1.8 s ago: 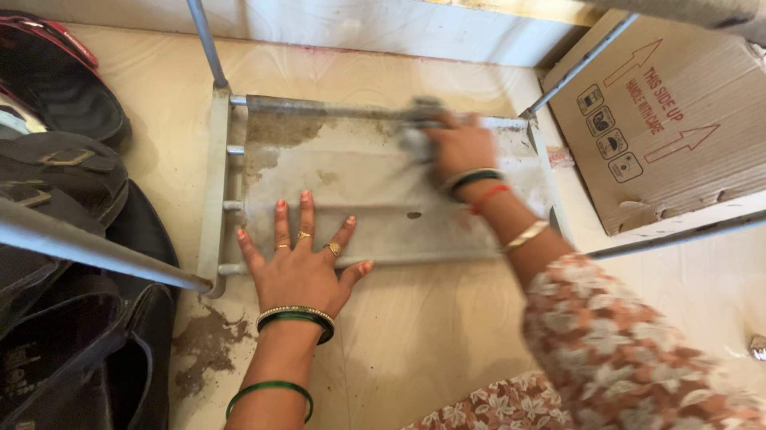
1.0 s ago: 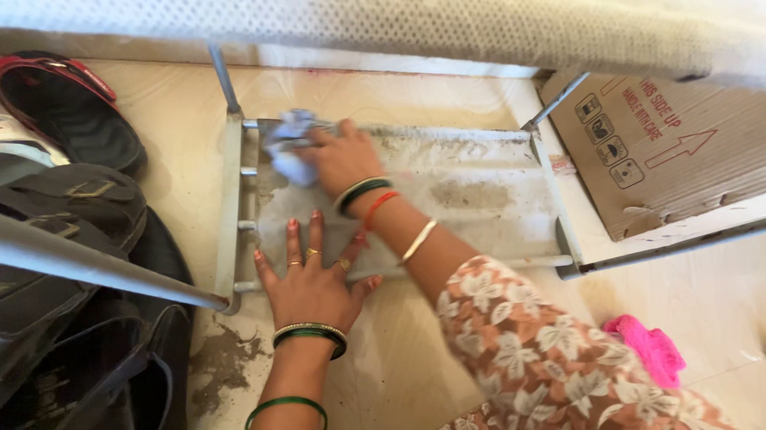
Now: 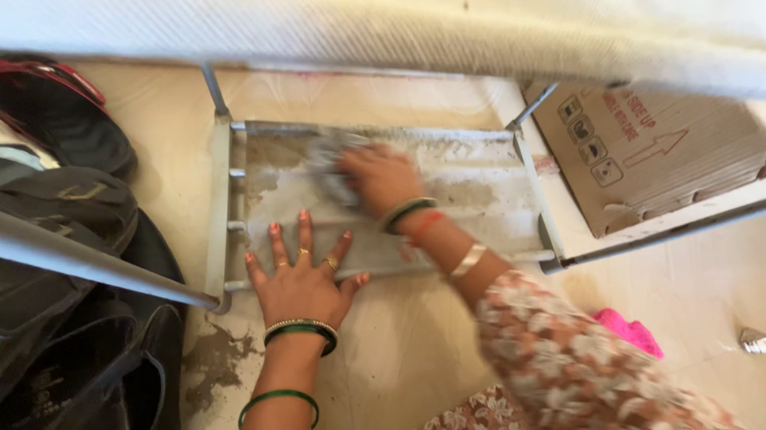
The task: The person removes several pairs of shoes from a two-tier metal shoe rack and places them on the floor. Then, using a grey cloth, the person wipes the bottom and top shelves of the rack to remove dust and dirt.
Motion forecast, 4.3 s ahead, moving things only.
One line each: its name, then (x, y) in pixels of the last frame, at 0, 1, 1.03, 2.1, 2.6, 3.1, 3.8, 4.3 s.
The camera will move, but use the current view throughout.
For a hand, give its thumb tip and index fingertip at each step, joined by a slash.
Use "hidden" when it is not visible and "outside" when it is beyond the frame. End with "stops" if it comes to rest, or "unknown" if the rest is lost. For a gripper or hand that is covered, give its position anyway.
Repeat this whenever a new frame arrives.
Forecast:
grey cloth: (334, 165) (466, 191) (462, 189) (428, 194) (382, 163) (333, 180) (240, 215) (241, 211)
left hand: (365, 275)/(346, 231) (374, 274)/(343, 235) (374, 273)/(343, 234) (378, 270)/(346, 234) (378, 271)/(349, 234) (378, 271)/(348, 235) (353, 242)/(332, 234) (371, 270)/(345, 227)
right hand: (356, 184)/(347, 172) (465, 193)/(467, 189) (459, 193)/(462, 189) (438, 187)/(440, 188) (389, 141)/(396, 131) (339, 144)/(339, 131) (236, 268)/(228, 258) (227, 259)/(217, 252)

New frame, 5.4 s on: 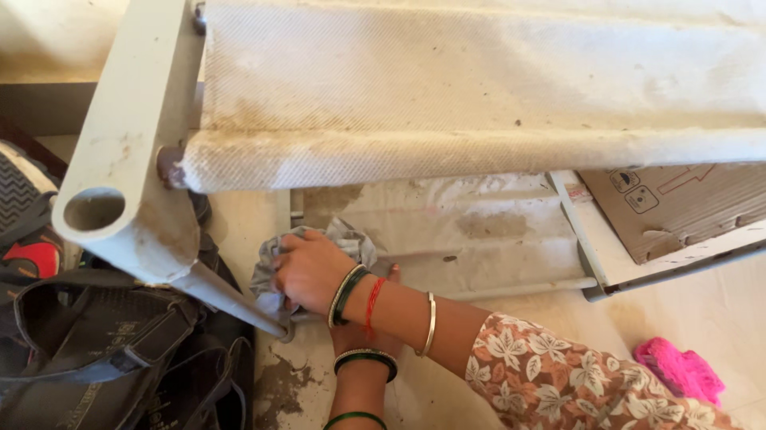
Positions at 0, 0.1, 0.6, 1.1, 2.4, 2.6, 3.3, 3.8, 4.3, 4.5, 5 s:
grey cloth: (299, 257) (296, 252) (301, 261) (303, 264) (278, 217) (282, 198) (282, 225) (270, 225) (276, 211) stops
left hand: (404, 288)/(395, 259) (404, 296)/(389, 265) (404, 297)/(398, 263) (402, 299)/(377, 265) (404, 303)/(383, 293) (393, 296)/(372, 263) (406, 313)/(386, 298) (400, 299)/(374, 255) (397, 307)/(378, 269) (400, 302)/(376, 265) (404, 304)/(374, 256)
right hand: (298, 304)/(294, 294) (289, 281)/(293, 282) (289, 297)/(289, 299) (284, 305)/(282, 303) (289, 226)/(286, 209) (277, 196)/(279, 183) (274, 192)/(267, 187) (275, 208)/(280, 196) (278, 203)/(281, 191) (280, 214)/(284, 195) (282, 211)/(291, 190)

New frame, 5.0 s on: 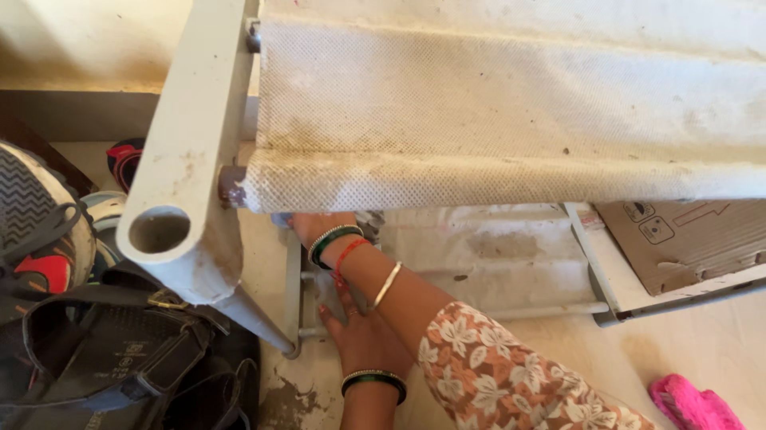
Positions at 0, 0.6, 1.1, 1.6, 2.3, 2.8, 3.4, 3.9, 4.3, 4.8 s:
grey cloth: (285, 221) (288, 219) (285, 221) (282, 221) (282, 222) (319, 220) (359, 216) (317, 127) (260, 33) (342, 168)
left hand: (411, 320)/(382, 270) (403, 310)/(378, 268) (411, 316)/(388, 270) (408, 316)/(390, 270) (402, 313)/(383, 274) (407, 318)/(382, 276) (402, 324)/(385, 278) (427, 323)/(404, 284) (422, 320)/(402, 284) (411, 325)/(389, 308)
right hand: (290, 219)/(300, 199) (282, 222)/(298, 206) (281, 219)/(297, 203) (277, 219)/(294, 203) (275, 220)/(288, 202) (268, 233)/(287, 214) (286, 217)/(288, 188) (340, 181)/(341, 175) (330, 197)/(331, 193) (317, 217)/(320, 207)

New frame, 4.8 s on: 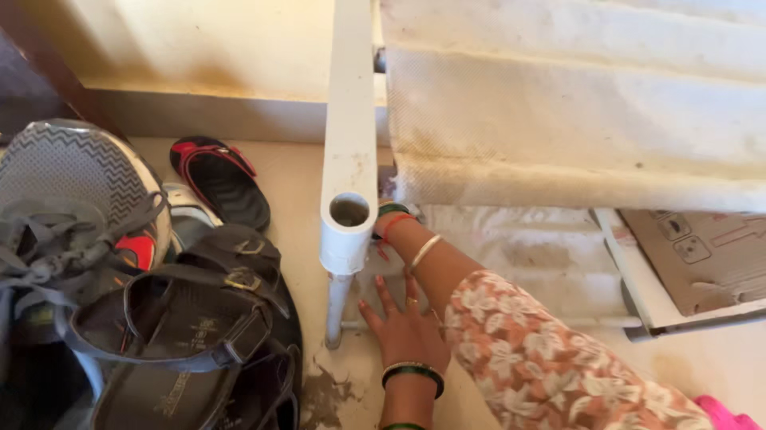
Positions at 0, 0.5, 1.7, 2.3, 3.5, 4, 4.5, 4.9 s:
grey cloth: (385, 182) (460, 283) (686, 404) hidden outside outside outside (663, 144)
left hand: (450, 334)/(427, 317) (455, 343)/(445, 317) (338, 362)/(313, 263) outside/(404, 348) (612, 375)/(633, 313) (610, 351)/(622, 310) outside/(682, 404) (428, 178)/(394, 59)
right hand: (360, 226)/(362, 217) (465, 276)/(476, 231) (686, 401)/(695, 353) unknown

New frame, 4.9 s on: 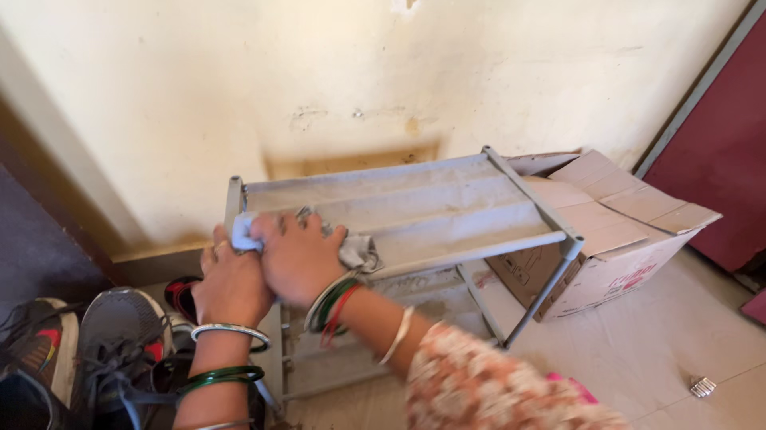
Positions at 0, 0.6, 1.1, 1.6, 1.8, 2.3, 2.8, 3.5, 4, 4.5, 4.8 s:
grey cloth: (311, 241) (511, 214) (270, 263) (284, 261) (307, 263) (446, 261) (467, 205) (286, 262) (444, 227) (298, 267) (423, 249)
left hand: (262, 264)/(246, 232) (256, 256)/(210, 234) (229, 261)/(214, 234) (240, 255)/(232, 229) (240, 261)/(236, 230) (235, 275)/(258, 248) (232, 262)/(210, 207) (236, 261)/(222, 219) (235, 261)/(236, 227) (265, 269)/(248, 239) (271, 265)/(245, 235)
right hand: (264, 250)/(257, 232) (443, 210)/(435, 204) (244, 282)/(238, 263) (274, 260)/(267, 238) (273, 294)/(258, 268) (428, 248)/(423, 255) (459, 195)/(445, 179) (289, 271)/(267, 251) (425, 210)/(418, 211) (319, 276)/(302, 269) (441, 247)/(430, 253)

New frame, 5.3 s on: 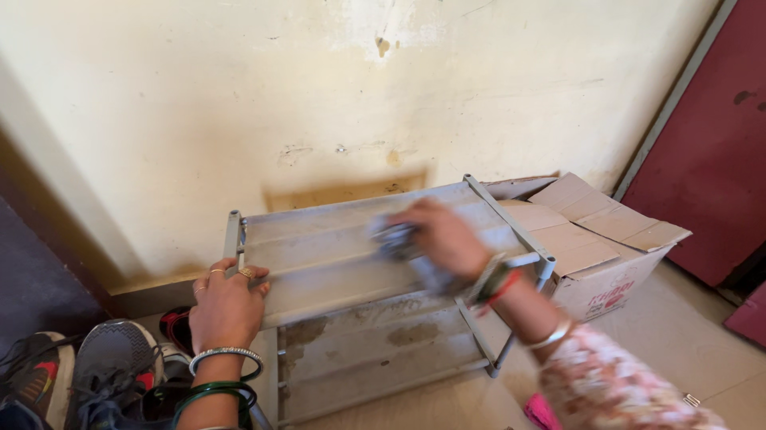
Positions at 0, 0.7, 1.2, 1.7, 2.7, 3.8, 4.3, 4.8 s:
grey cloth: (409, 247) (508, 244) (259, 279) (404, 247) (422, 242) (424, 393) (505, 356) (400, 407)
left hand: (264, 289)/(264, 274) (258, 291)/(257, 272) (246, 293)/(233, 291) (236, 295)/(233, 252) (263, 280)/(247, 253) (378, 343)/(343, 282) (449, 402)/(428, 389) (373, 316)/(389, 306)
right hand: (420, 237)/(391, 222) (493, 227)/(495, 233) (258, 276)/(240, 269) (377, 212)/(382, 216) (433, 227)/(418, 227) (487, 233)/(485, 227) (529, 158)/(516, 156) (497, 348)/(482, 279)

